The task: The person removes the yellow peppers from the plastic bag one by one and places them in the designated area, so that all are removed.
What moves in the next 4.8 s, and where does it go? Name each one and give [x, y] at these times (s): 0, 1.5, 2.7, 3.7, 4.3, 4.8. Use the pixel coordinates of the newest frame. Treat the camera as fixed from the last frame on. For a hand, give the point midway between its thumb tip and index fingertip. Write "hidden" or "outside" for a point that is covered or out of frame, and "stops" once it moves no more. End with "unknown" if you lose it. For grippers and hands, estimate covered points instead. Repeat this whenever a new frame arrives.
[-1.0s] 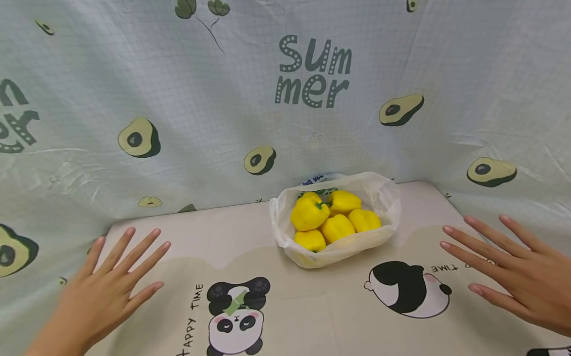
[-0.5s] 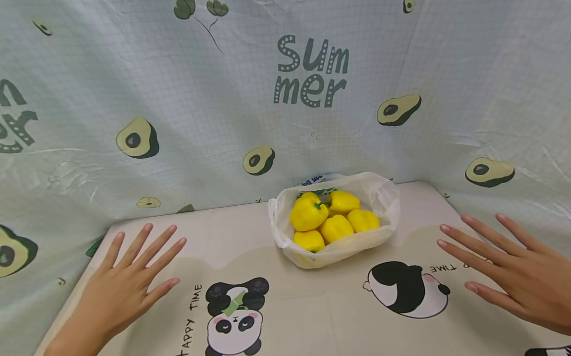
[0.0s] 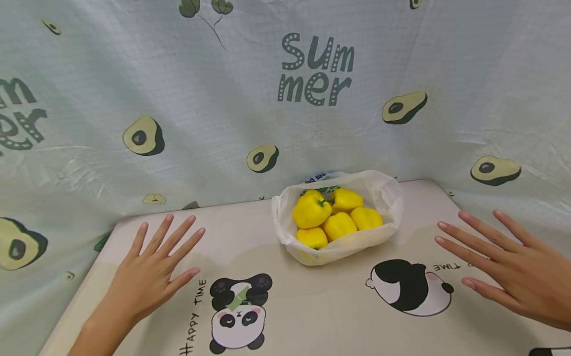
right hand: [442, 262] [408, 236] [401, 210] [386, 204] [383, 206] [384, 213]

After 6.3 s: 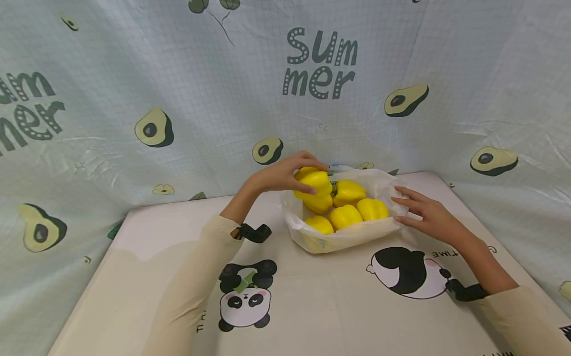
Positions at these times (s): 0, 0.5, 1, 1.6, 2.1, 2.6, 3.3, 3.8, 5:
yellow bell pepper: [312, 184] [293, 182] [281, 190] [270, 193] [255, 199] [239, 205] [221, 204] [213, 209] [195, 214]
left hand: [318, 182] [298, 180] [286, 187] [273, 189] [257, 196] [241, 201] [220, 206] [211, 210] [191, 218]

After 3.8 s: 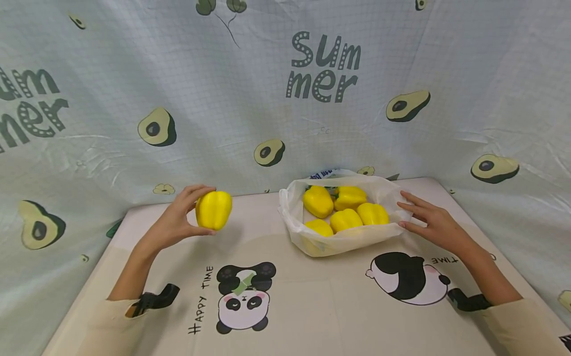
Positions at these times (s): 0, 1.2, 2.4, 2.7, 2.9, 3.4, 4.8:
yellow bell pepper: [213, 210] [195, 215] stops
left hand: [211, 211] [191, 219] [193, 215] [195, 213] [195, 213] [192, 213] [217, 200]

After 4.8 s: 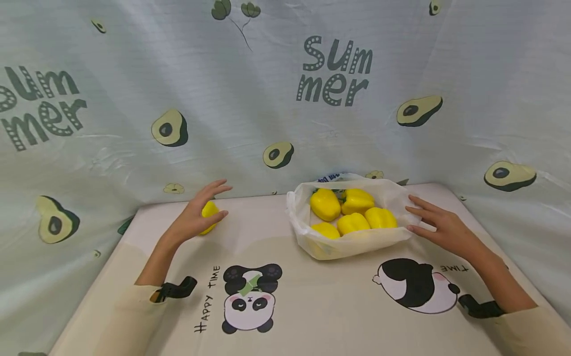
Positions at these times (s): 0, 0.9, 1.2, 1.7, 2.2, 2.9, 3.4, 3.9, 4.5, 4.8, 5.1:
yellow bell pepper: [353, 226] [353, 226] [353, 226] [353, 226] [353, 226] [353, 226] [353, 226] [353, 225] [353, 221] [355, 218] [356, 214]
left hand: [226, 201] [298, 196] [323, 195] [348, 200] [357, 210] [356, 217] [355, 222] [354, 223] [355, 219] [357, 216] [357, 211]

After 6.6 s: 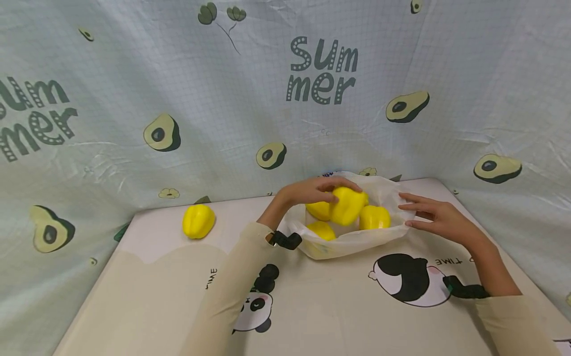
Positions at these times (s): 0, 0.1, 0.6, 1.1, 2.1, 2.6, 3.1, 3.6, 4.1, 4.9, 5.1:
yellow bell pepper: [346, 206] [345, 206] [338, 201] [325, 200] [301, 199] [291, 200] [276, 198] [264, 202] [256, 202] [245, 203] [242, 206]
left hand: [345, 196] [344, 196] [334, 203] [323, 201] [297, 199] [287, 200] [273, 198] [261, 202] [253, 202] [241, 203] [238, 204]

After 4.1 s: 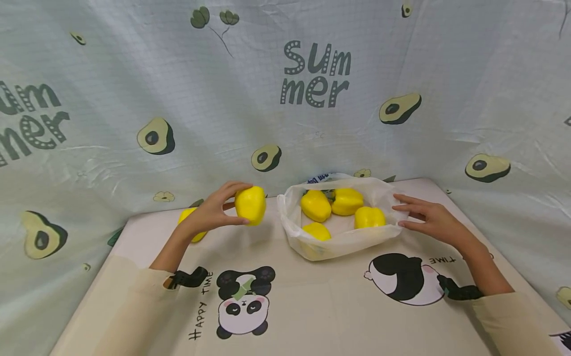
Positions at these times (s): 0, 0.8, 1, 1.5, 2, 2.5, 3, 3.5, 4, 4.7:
yellow bell pepper: [251, 205] [240, 206] [237, 208] [231, 211] [227, 214] [223, 215] [222, 218] [220, 219] stops
left hand: [248, 205] [236, 205] [233, 207] [227, 210] [221, 212] [219, 213] [217, 216] [216, 216] stops

